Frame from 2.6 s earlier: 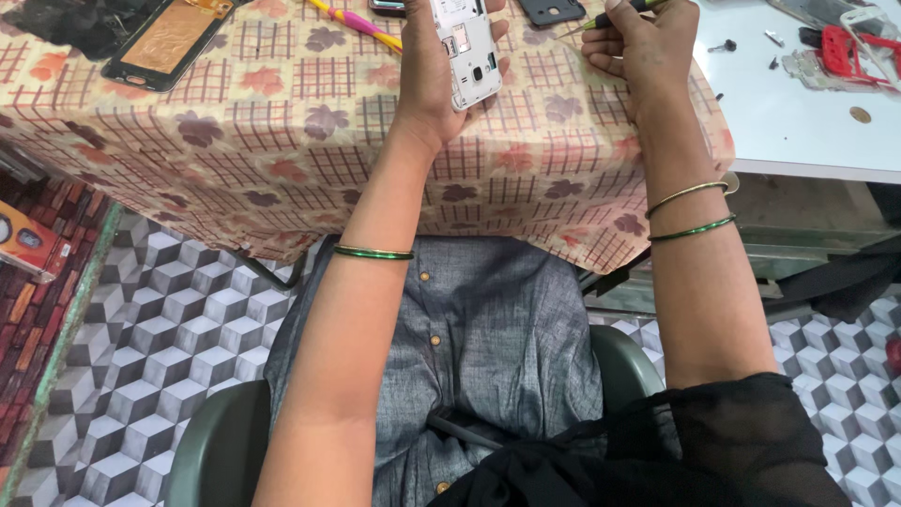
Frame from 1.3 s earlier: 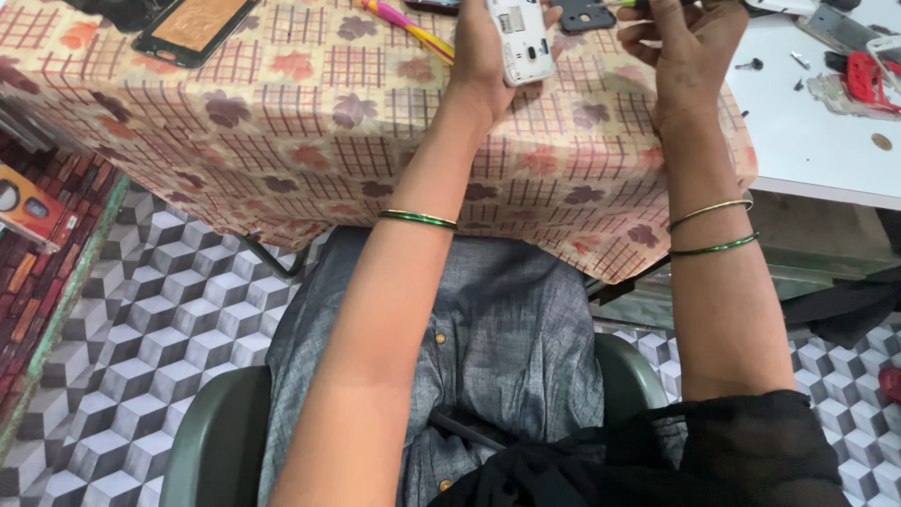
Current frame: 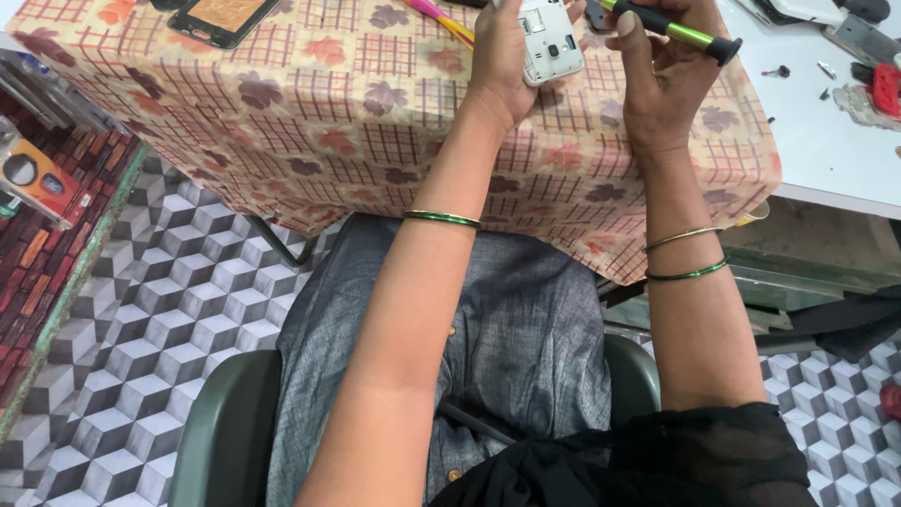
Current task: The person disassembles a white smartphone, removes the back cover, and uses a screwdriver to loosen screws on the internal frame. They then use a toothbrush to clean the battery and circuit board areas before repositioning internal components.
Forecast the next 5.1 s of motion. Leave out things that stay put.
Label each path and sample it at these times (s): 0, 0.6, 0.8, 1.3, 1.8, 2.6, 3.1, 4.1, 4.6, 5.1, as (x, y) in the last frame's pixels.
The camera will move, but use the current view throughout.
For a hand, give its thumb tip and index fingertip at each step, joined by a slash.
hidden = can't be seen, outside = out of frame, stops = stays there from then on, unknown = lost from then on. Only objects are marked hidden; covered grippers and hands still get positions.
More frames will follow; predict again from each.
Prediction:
white smartphone with back cover off: (545, 28) (543, 29) (543, 27) (546, 29) (544, 29) (548, 34) (544, 38) (540, 40) stops
green and black screwdriver: (662, 25) (657, 41) (659, 38) (659, 41) (646, 47) (648, 35) (608, 18) (562, 25) (565, 30) (576, 27)
left hand: outside (544, 9)/(549, 3) outside/(550, 7) (547, 13)/(553, 5) (537, 4)/(552, 11) (544, 9)/(551, 17) outside/(547, 7) outside/(558, 21) outside/(551, 19) outside
right hand: (621, 17)/(637, 4) (614, 34)/(630, 26) (619, 36)/(634, 24) (615, 34)/(632, 18) (606, 47)/(617, 34) (605, 29)/(613, 26) (612, 1)/(602, 5) (581, 2)/(581, 19) outside/(576, 25) outside/(612, 14)

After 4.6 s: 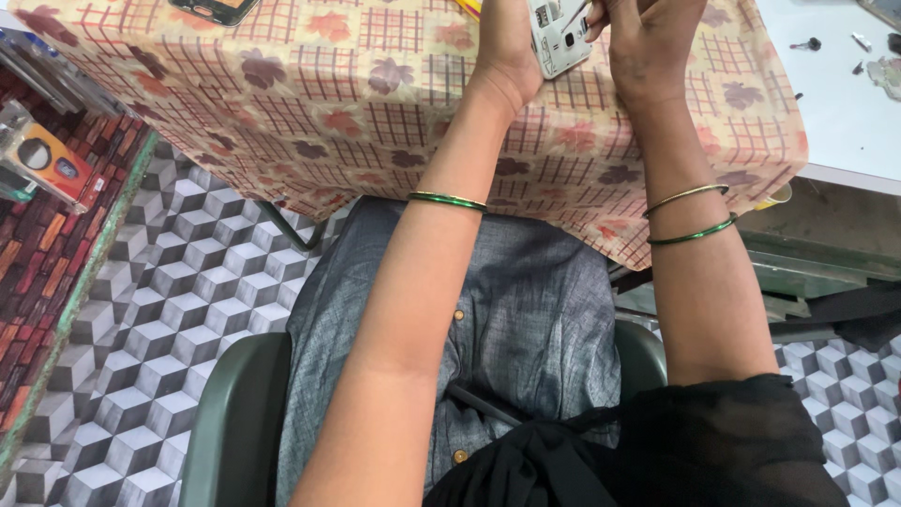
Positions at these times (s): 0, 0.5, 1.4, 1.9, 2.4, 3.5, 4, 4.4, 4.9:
left hand: outside outside (556, 6)/(554, 11) (559, 3)/(560, 15) stops
right hand: outside/(597, 0) outside outside/(650, 4) outside outside outside outside outside outside

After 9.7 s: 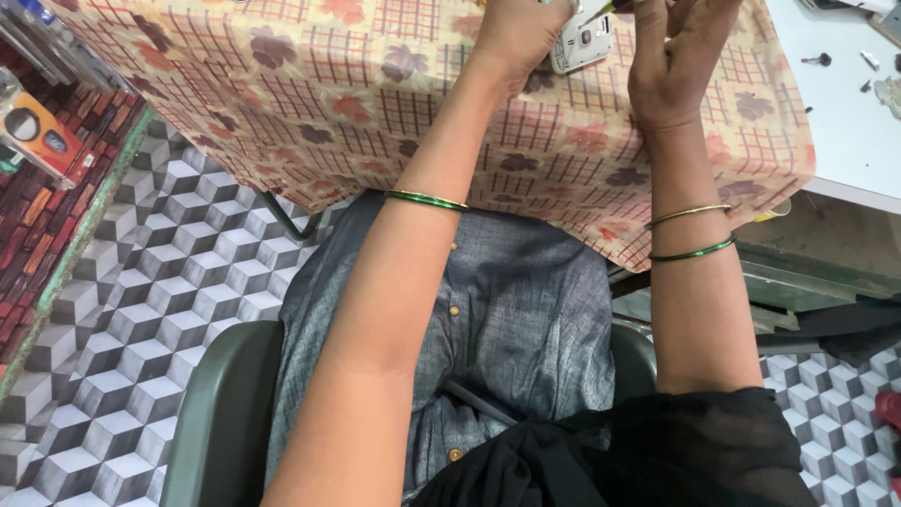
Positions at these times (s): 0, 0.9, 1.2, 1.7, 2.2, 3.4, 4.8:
green and black screwdriver: (619, 4) (624, 4) (621, 5) (617, 3) (611, 5) outside (640, 2)
left hand: (573, 4)/(568, 19) (585, 16)/(581, 14) (582, 13)/(578, 9) (580, 6)/(580, 1) (578, 7)/(579, 5) (575, 8)/(572, 12) (581, 7)/(581, 10)

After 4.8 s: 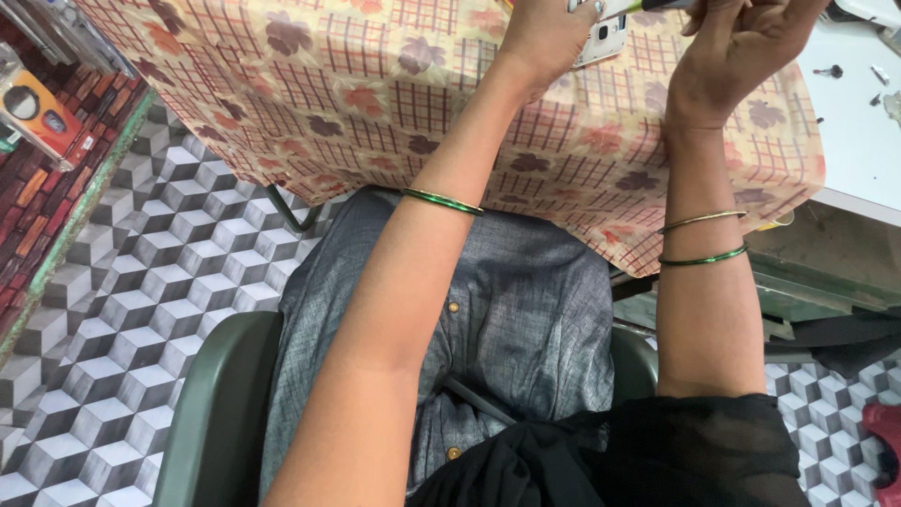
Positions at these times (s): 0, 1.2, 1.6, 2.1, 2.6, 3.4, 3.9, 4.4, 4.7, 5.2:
green and black screwdriver: (662, 3) (651, 4) (641, 6) (622, 3) (632, 6) hidden hidden hidden hidden hidden
left hand: (599, 6)/(597, 9) (595, 8)/(596, 12) (592, 9)/(596, 16) outside/(602, 18) outside/(613, 15) outside/(611, 19) outside/(620, 9) outside/(603, 18) stops
right hand: outside outside outside outside outside outside outside outside (654, 3)/outside outside

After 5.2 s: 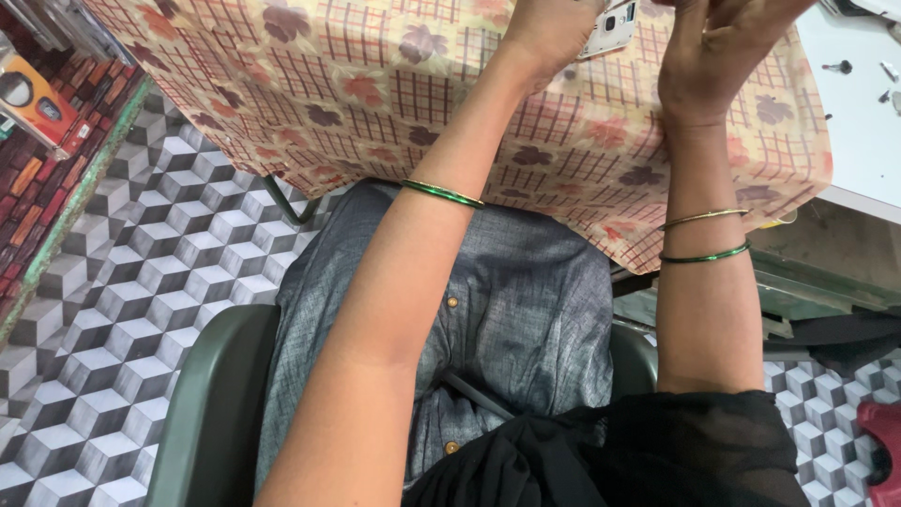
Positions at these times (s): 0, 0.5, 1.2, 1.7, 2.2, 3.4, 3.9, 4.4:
white smartphone with back cover off: (610, 16) (612, 17) (643, 36) (634, 41) stops
green and black screwdriver: hidden hidden outside (732, 2) (746, 1) (692, 1) (701, 6) (701, 6)
left hand: outside/(614, 15) outside/(615, 18) (640, 27)/(619, 7) (628, 13)/outside (576, 10)/(565, 2) unknown
right hand: outside outside outside outside outside (735, 4)/(727, 4) (743, 37)/(746, 3) (853, 4)/outside

